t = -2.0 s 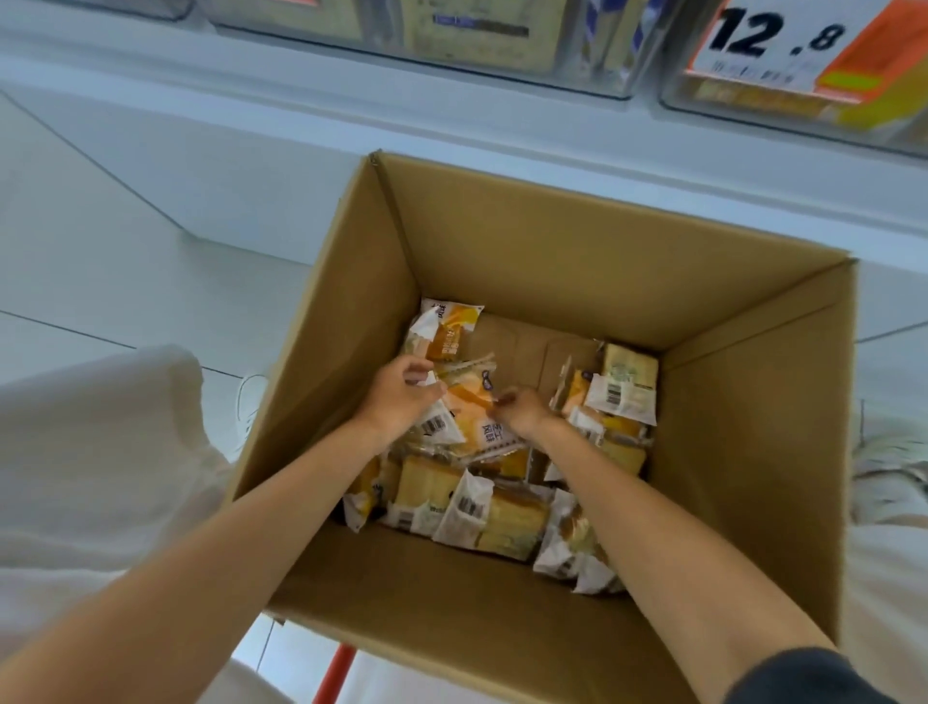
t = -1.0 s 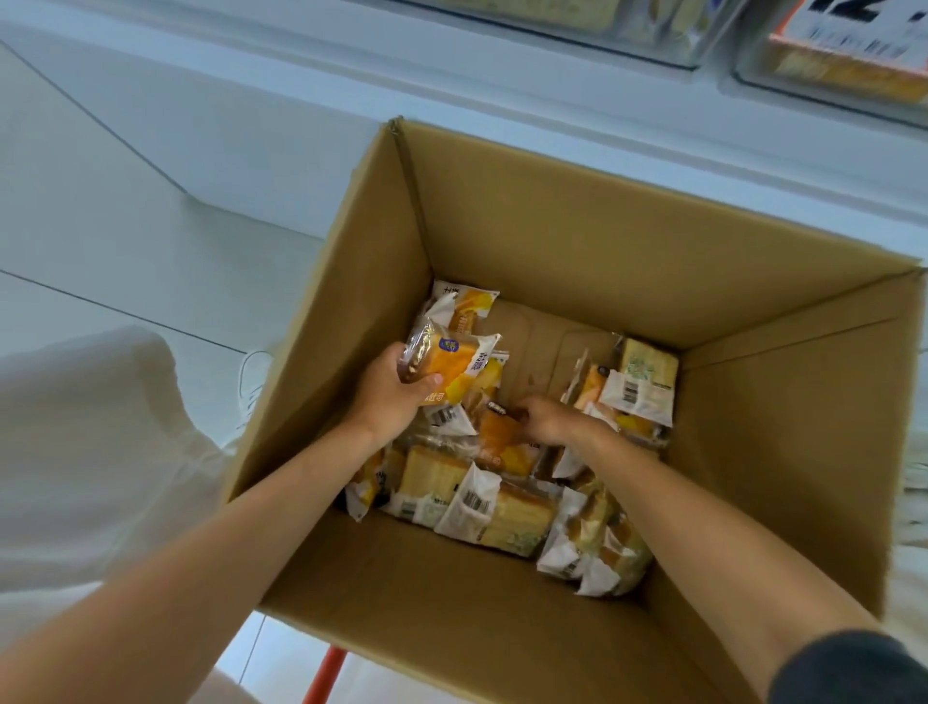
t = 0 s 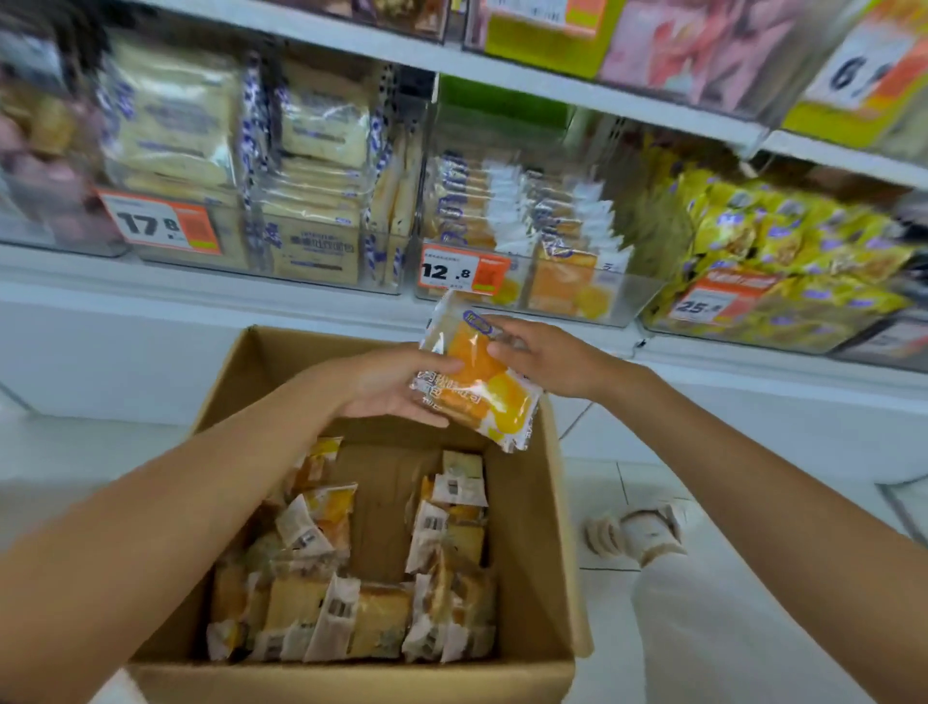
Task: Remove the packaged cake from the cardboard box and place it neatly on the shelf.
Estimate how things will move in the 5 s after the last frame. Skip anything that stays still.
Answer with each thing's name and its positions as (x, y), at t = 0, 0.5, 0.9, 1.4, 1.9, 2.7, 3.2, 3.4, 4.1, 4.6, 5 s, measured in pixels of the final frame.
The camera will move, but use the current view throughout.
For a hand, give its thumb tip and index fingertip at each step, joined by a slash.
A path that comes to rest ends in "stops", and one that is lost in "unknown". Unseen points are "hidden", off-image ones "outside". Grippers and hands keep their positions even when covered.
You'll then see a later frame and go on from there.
orange packaged cake: (464, 370) (628, 214) (635, 201) (619, 181) (604, 178) (590, 186) (594, 195) (595, 199) (599, 211) stops
orange packaged cake: (481, 375) (634, 215) (631, 204) (614, 186) (602, 178) (590, 184) (596, 196) (598, 201) (606, 219) stops
left hand: (467, 372)/(476, 371) (557, 247)/(568, 186) (564, 241)/(561, 190) (566, 246)/(561, 192) (567, 245)/(560, 194) (568, 245)/(558, 193) (566, 246)/(554, 198) (567, 235)/(557, 189) (528, 270)/(518, 201) (524, 276)/(510, 205) (429, 325)/(411, 317)
right hand: (480, 348)/(467, 324) (616, 248)/(673, 219) (622, 201)/(667, 181) (600, 174)/(633, 134) (588, 176)/(618, 163) (567, 184)/(598, 167) (557, 189)/(582, 180) (565, 174)/(586, 167) (544, 243)/(567, 214) (535, 235)/(542, 211) (462, 323)/(470, 309)

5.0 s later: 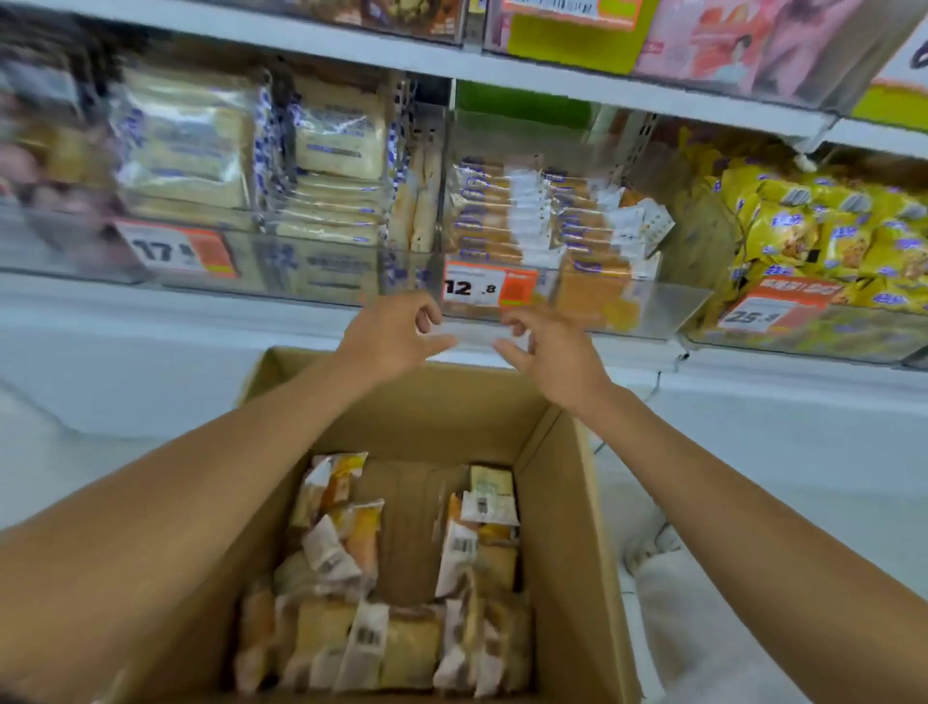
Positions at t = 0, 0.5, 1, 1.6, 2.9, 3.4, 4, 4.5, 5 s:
orange packaged cake: (476, 560) (461, 549) (413, 506) (389, 481) (335, 508) (342, 498) (394, 418) (386, 404) (493, 372)
orange packaged cake: (392, 646) (392, 646) (392, 646) (392, 646) (388, 646) (405, 456) (405, 444) (436, 404) (514, 382)
left hand: (458, 341)/(438, 332) (361, 507)/(350, 504) (416, 526)/(402, 498) (352, 434)/(385, 470) (326, 518)/(327, 499) (335, 490)/(338, 480) (404, 443)/(397, 423) (418, 425)/(428, 391) (505, 366)/(511, 335)
right hand: (493, 338)/(500, 321) (449, 556)/(463, 520) (413, 495)/(417, 496) (421, 462)/(427, 464) (384, 640)/(383, 598) (414, 474)/(420, 460) (418, 447)/(437, 430) (434, 393)/(448, 363) (487, 384)/(491, 332)

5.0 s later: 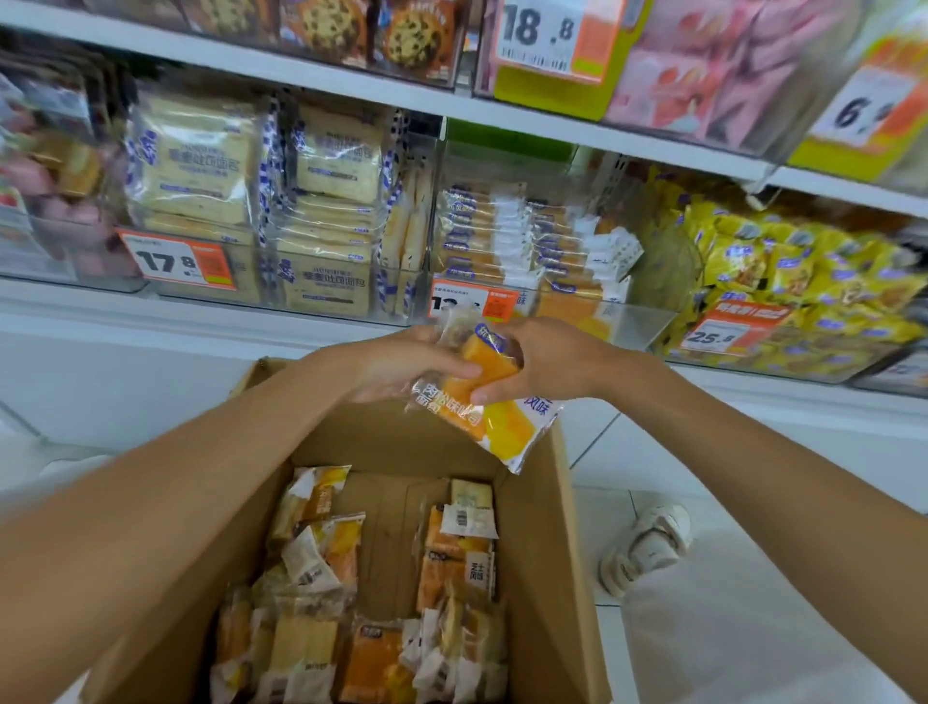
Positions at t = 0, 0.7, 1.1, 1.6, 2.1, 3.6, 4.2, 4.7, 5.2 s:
orange packaged cake: (471, 385) (641, 241) (641, 247) (628, 263) (616, 295) hidden hidden hidden hidden
orange packaged cake: (490, 395) (649, 251) (649, 259) (635, 274) (623, 300) hidden hidden hidden hidden
orange packaged cake: (470, 509) (470, 509) (470, 509) (470, 509) (470, 509) (471, 512) (399, 496) (340, 516) (385, 484)
orange packaged cake: (450, 534) (450, 534) (450, 534) (450, 534) (450, 534) (450, 534) (450, 534) (446, 537) (400, 464)
left hand: (483, 381)/(489, 353) (573, 273)/(577, 247) (571, 273)/(573, 248) (570, 273)/(574, 248) (570, 274)/(567, 240) (330, 524)/(336, 520) (378, 493)/(376, 497) (335, 510)/(335, 503) (384, 471)/(386, 470)
right hand: (466, 397)/(471, 350) (639, 260)/(687, 231) (635, 252)/(676, 219) (615, 253)/(645, 249) (580, 255)/(607, 230) (443, 541)/(462, 501) (419, 465)/(407, 473) (452, 536)/(453, 519) (394, 456)/(400, 428)

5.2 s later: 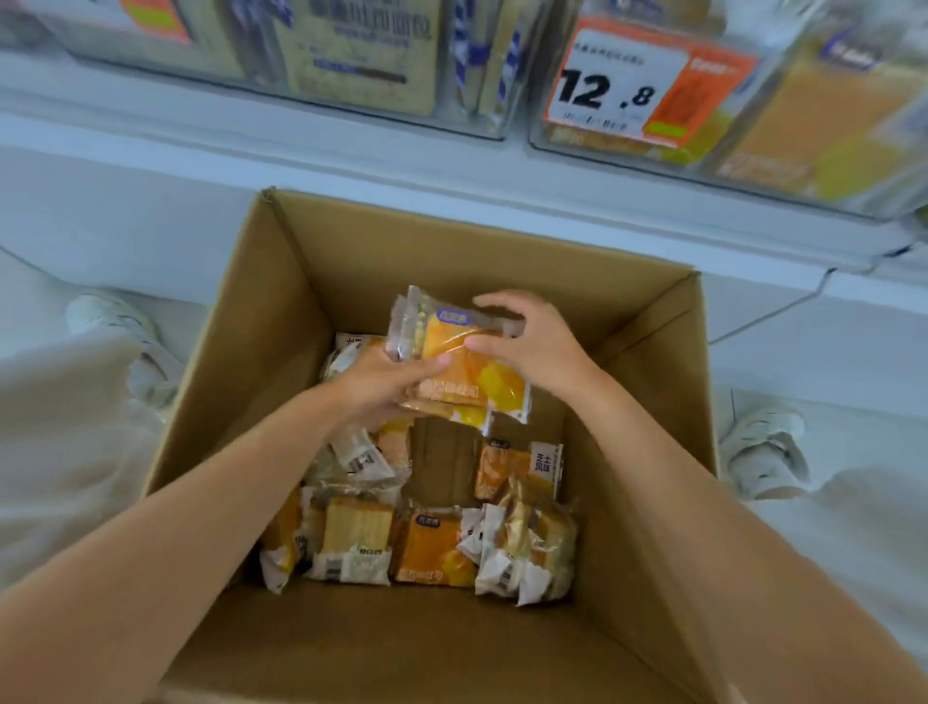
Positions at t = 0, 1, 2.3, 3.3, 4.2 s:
orange packaged cake: (447, 370) outside outside hidden hidden
orange packaged cake: (471, 356) outside outside hidden hidden
orange packaged cake: (373, 450) (373, 450) (373, 450) (373, 450) (436, 391)
left hand: (450, 362)/(451, 359) outside outside (403, 352)/(391, 347) (402, 394)/(381, 390)
right hand: (463, 343)/(471, 303) outside outside (519, 387)/(514, 367) (468, 380)/(470, 360)

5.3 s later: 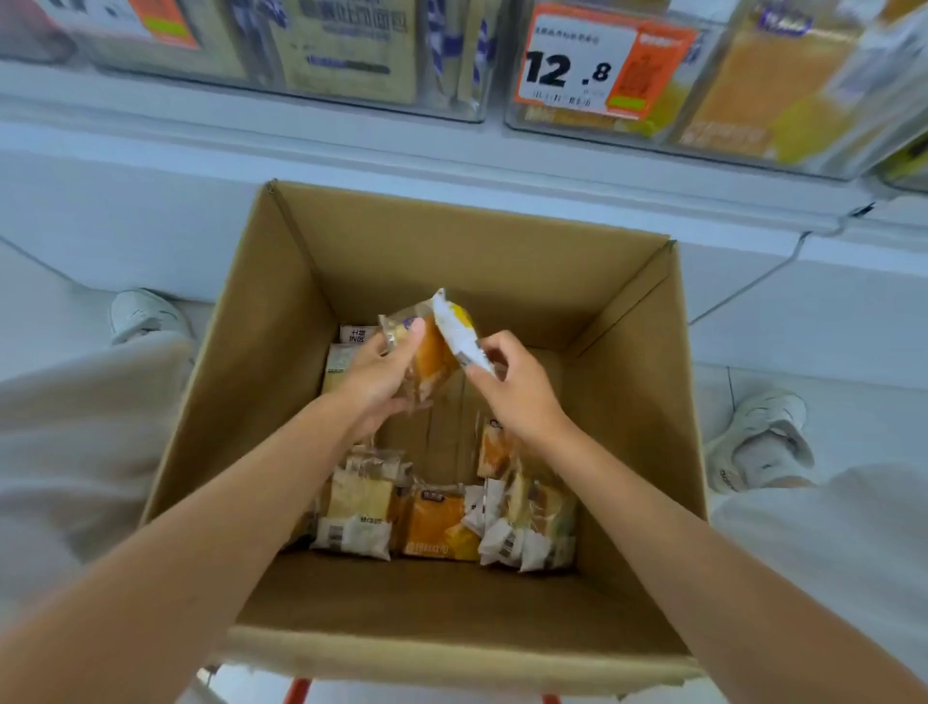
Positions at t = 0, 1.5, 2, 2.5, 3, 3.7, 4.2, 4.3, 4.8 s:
orange packaged cake: (418, 348) outside outside outside outside hidden hidden hidden hidden
orange packaged cake: (458, 334) (671, 1) outside outside outside hidden hidden hidden hidden
orange packaged cake: (497, 447) (497, 447) hidden hidden hidden (504, 447) (468, 403) (447, 402) (370, 403)
left hand: (423, 327)/(422, 338) outside outside outside outside (397, 394)/(389, 394) (440, 399)/(407, 363) (442, 406)/(425, 378) (368, 405)/(360, 389)
right hand: (467, 367)/(475, 358) outside outside outside outside (506, 432)/(510, 415) (467, 397)/(473, 389) (442, 392)/(442, 380) (439, 517)/(432, 492)

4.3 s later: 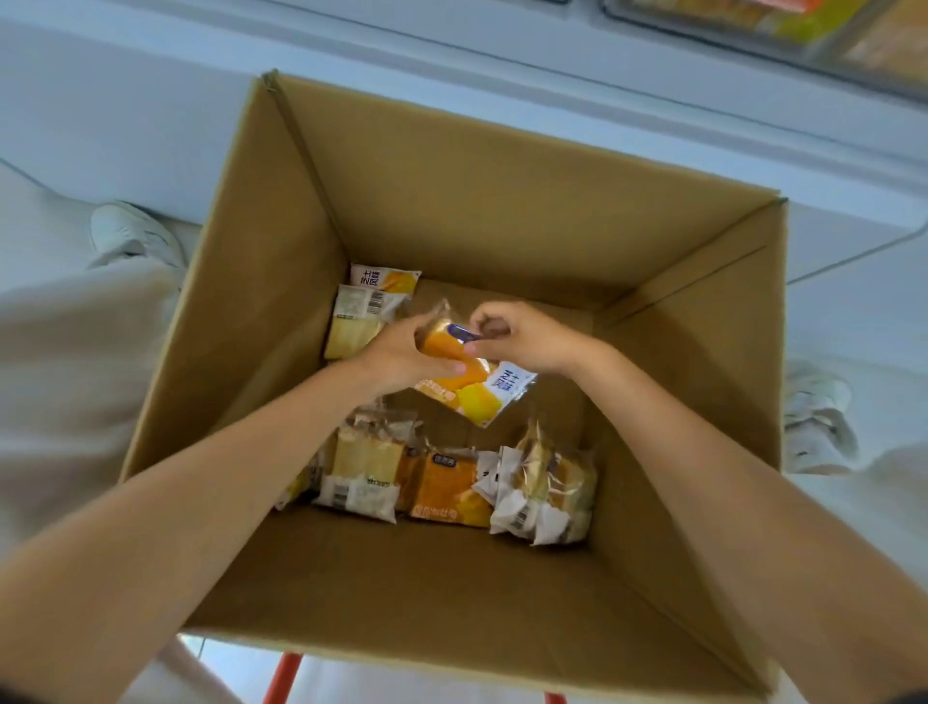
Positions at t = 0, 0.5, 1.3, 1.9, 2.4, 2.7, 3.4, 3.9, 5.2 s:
orange packaged cake: (473, 369) (384, 360) (503, 251) hidden outside outside outside outside hidden
orange packaged cake: (454, 485) (450, 489) (534, 259) outside outside outside outside outside hidden
orange packaged cake: (361, 321) (361, 321) (361, 321) (361, 321) (361, 321) (361, 321) (361, 321) (361, 321) (448, 340)
left hand: (465, 371)/(446, 335) (381, 361)/(373, 342) (447, 196)/(487, 249) outside outside outside outside (508, 119)/(483, 97) (406, 288)/(437, 327)
right hand: (466, 355)/(467, 341) (449, 481)/(442, 453) (545, 209)/(566, 205) outside outside outside outside (608, 214)/(608, 188) (482, 340)/(474, 324)

